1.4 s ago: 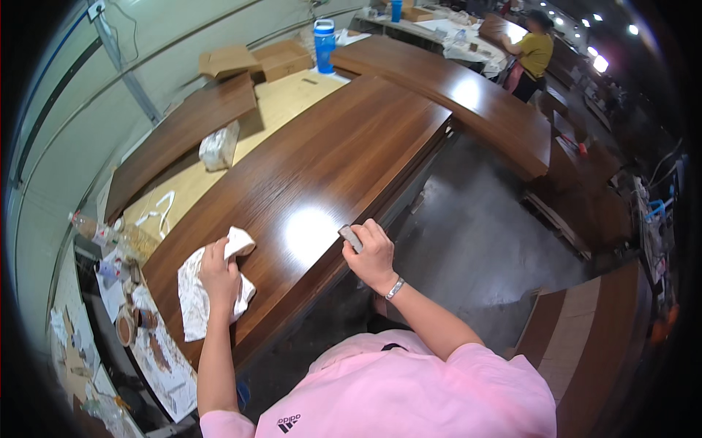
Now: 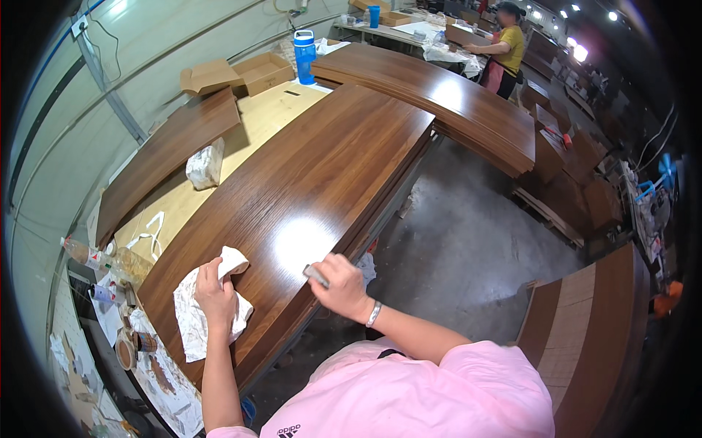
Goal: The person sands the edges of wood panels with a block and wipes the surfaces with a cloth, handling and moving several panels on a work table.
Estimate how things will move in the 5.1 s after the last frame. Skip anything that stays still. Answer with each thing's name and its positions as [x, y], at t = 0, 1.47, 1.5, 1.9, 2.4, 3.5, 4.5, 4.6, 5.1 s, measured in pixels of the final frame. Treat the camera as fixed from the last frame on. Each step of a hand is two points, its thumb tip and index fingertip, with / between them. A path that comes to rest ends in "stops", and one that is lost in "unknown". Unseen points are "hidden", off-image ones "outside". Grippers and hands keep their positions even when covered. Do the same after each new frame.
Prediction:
stained white cloth: hidden [294, 209] [297, 204] [345, 140] [375, 135] [327, 171] [334, 162] [323, 173] [309, 178]
small flat gray sanding scraper: [316, 275] [426, 135] [429, 133] [447, 131] [462, 143] [154, 394] [194, 361] [196, 370] [251, 292]
right hand: [315, 278]/[315, 268] [421, 138]/[424, 133] [424, 134]/[427, 130] [442, 132]/[446, 129] [459, 143]/[460, 141] [342, 165]/[332, 145] [351, 160]/[344, 147] [337, 172]/[333, 156] [320, 179]/[319, 162]

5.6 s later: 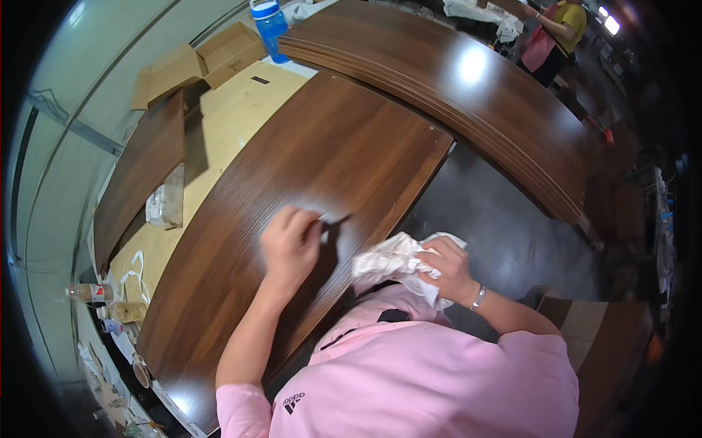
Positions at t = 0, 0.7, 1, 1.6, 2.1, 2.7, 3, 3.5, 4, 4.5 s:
stained white cloth: [404, 264] [468, 272] [457, 266] [455, 267] [450, 265] [449, 263] [450, 267] [442, 252] [349, 191] [350, 170]
small flat gray sanding scraper: [322, 230] [422, 144] [424, 149] [436, 155] [392, 128] [406, 148] [316, 98] [372, 145] [272, 131] [273, 128]
left hand: [312, 221]/[314, 218] [410, 150]/[416, 146] [414, 160]/[421, 157] [421, 158]/[428, 156] [384, 132]/[384, 130] [399, 146]/[397, 147] [312, 101]/[310, 98] [368, 157]/[370, 152] [267, 136]/[268, 132] [270, 139]/[268, 134]
right hand: [421, 273]/[418, 259] [475, 276]/[476, 274] [465, 263]/[467, 261] [463, 265]/[465, 262] [460, 262]/[463, 258] [459, 260]/[461, 256] [460, 264]/[462, 263] [446, 245]/[447, 241] [341, 244]/[344, 221] [340, 208]/[331, 176]

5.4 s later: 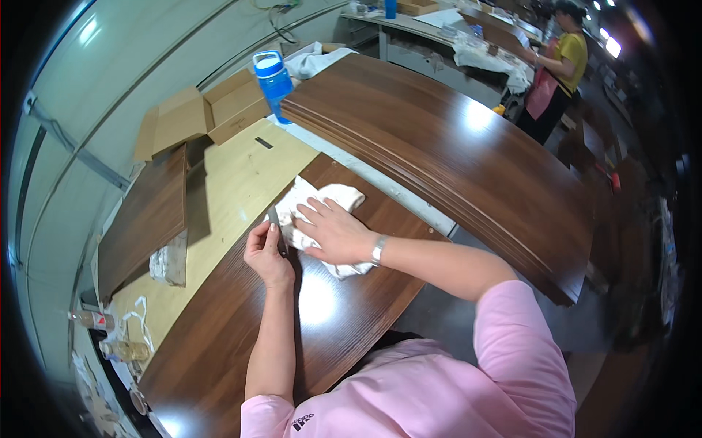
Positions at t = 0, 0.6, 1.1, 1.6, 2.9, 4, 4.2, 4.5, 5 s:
stained white cloth: [318, 217] [329, 158] [326, 157] [315, 218] [316, 261] [317, 265] [321, 262] [314, 265] [309, 262]
small flat gray sanding scraper: [274, 222] [228, 293] outside hidden hidden hidden hidden hidden hidden
left hand: [276, 224]/[273, 221] [235, 303]/[234, 303] outside [206, 436]/[204, 435] unknown
right hand: [310, 237]/[302, 207] [317, 151]/[315, 141] [315, 159]/[320, 151] [339, 226]/[339, 212] [304, 272]/[306, 249] stops

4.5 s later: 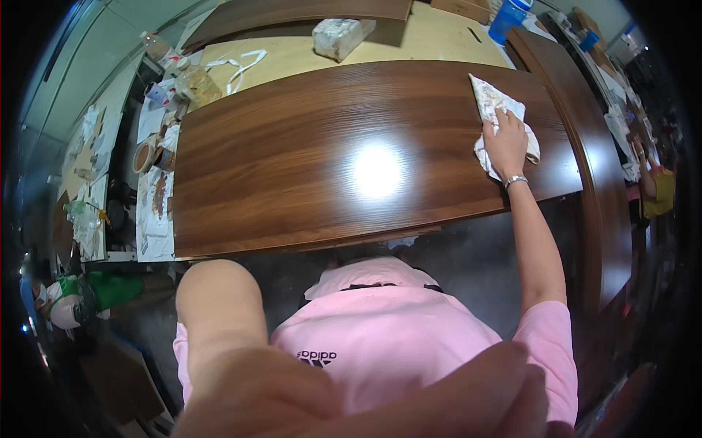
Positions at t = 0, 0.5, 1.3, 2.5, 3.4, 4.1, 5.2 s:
stained white cloth: [500, 125] [497, 120] [546, 187] [465, 152] [454, 202] [224, 179] [267, 188]
left hand: [474, 416]/[506, 420] [448, 193]/[482, 171] [361, 118]/[359, 96] [349, 119]/[348, 98] [453, 218]/[457, 177] [227, 197]/[211, 181] [256, 197]/[232, 176]
right hand: [488, 123]/[499, 111] [486, 123]/[497, 111] [543, 195]/[549, 183] [453, 189]/[459, 162] [490, 154]/[500, 133] [490, 164]/[497, 141] [419, 167]/[413, 149]

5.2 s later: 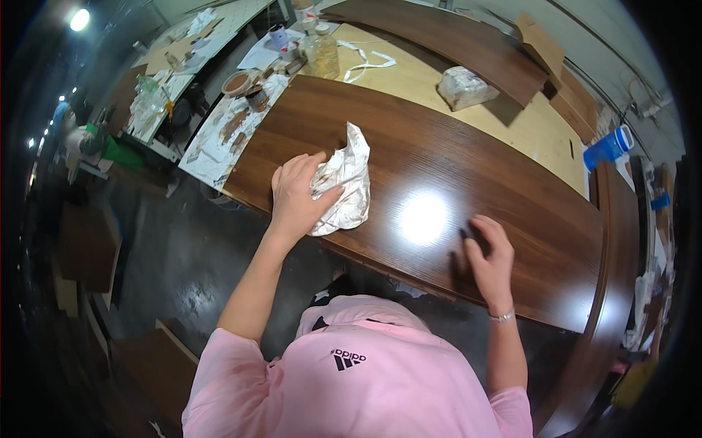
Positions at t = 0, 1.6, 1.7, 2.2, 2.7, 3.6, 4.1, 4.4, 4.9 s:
stained white cloth: [342, 186] [344, 106] [334, 100] [288, 126] [310, 114] [326, 117] [290, 97] [285, 138] [288, 125]
clear bottle of yellowish liquid with white cap: [322, 53] [322, 53] [322, 53] [322, 53] [341, 40] [370, 69] [352, 44] [332, 52] [330, 59]
left hand: [328, 188]/[319, 157] [294, 119]/[297, 81] [318, 130]/[333, 70] [273, 123]/[290, 115] [293, 88]/[302, 78] [315, 81]/[330, 75] [268, 75]/[282, 67] [277, 179]/[305, 163] [277, 166]/[296, 140]
right hand: [472, 243]/[476, 225] [366, 84]/[359, 77] [342, 75]/[334, 71] [331, 67]/[350, 51] [341, 54]/[349, 29] [394, 80]/[378, 63] [352, 68]/[362, 41] [324, 67]/[346, 45] [393, 90]/[403, 77]

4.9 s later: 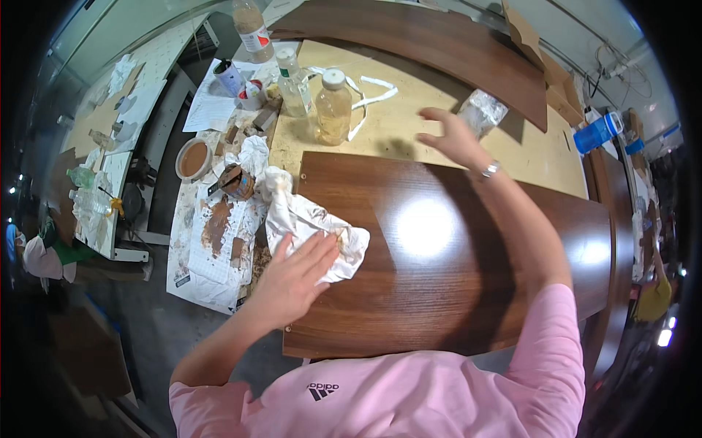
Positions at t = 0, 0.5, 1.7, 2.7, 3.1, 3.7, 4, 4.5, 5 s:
stained white cloth: [311, 228] [285, 288] [450, 283] [268, 362] [460, 277] [545, 285] [568, 275] [572, 248] [493, 287]
left hand: [321, 287]/[336, 250] [304, 343]/[309, 307] [513, 308]/[531, 276] [246, 356]/[234, 338] [478, 312]/[500, 279] [542, 327]/[561, 312] [577, 304]/[589, 292] [593, 247]/[600, 228] [490, 236]/[491, 208]
right hand: [418, 137]/[421, 114] [471, 163]/[477, 172] [555, 264]/[556, 254] [551, 298]/[560, 283] [546, 297]/[557, 285] [547, 337]/[553, 331] [589, 316]/[595, 311] [591, 280]/[597, 271] [591, 284]/[600, 270]

